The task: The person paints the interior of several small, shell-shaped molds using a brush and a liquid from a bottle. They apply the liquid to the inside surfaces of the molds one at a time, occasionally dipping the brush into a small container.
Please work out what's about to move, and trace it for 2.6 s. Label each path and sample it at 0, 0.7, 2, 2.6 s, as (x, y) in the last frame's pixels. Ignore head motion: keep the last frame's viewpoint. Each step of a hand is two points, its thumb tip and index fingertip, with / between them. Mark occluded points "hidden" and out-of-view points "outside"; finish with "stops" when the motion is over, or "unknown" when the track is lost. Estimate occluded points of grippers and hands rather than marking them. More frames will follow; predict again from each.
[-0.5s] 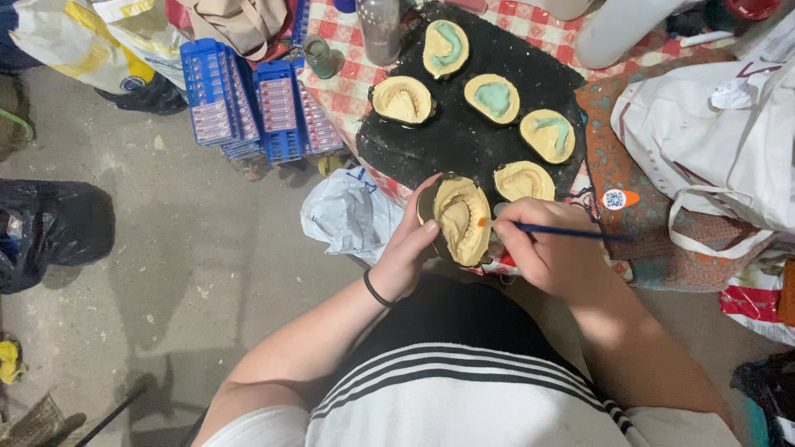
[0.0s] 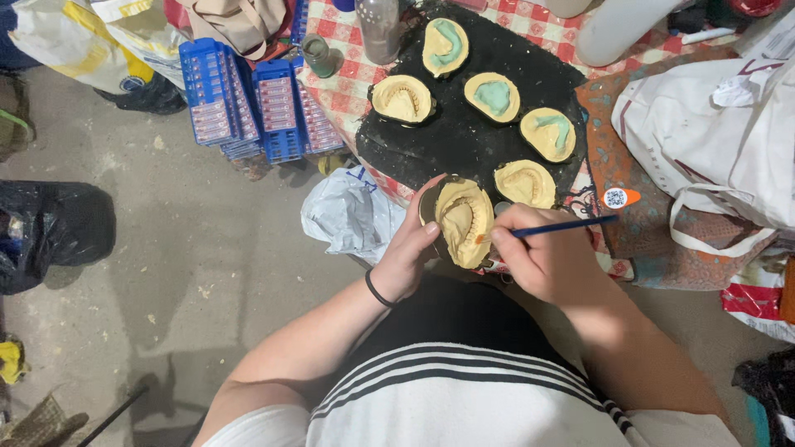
yellow plaster dental mold: (462, 222) (435, 210) (446, 218) (450, 220)
blue paintbrush: (550, 228) (549, 217) (538, 246) (539, 232)
left hand: (434, 222)/(436, 176) (407, 207)/(410, 178) (415, 220)/(424, 171) (420, 222)/(432, 173)
right hand: (494, 226)/(498, 240) (522, 209)/(519, 211) (488, 231)/(486, 241) (485, 227)/(481, 244)

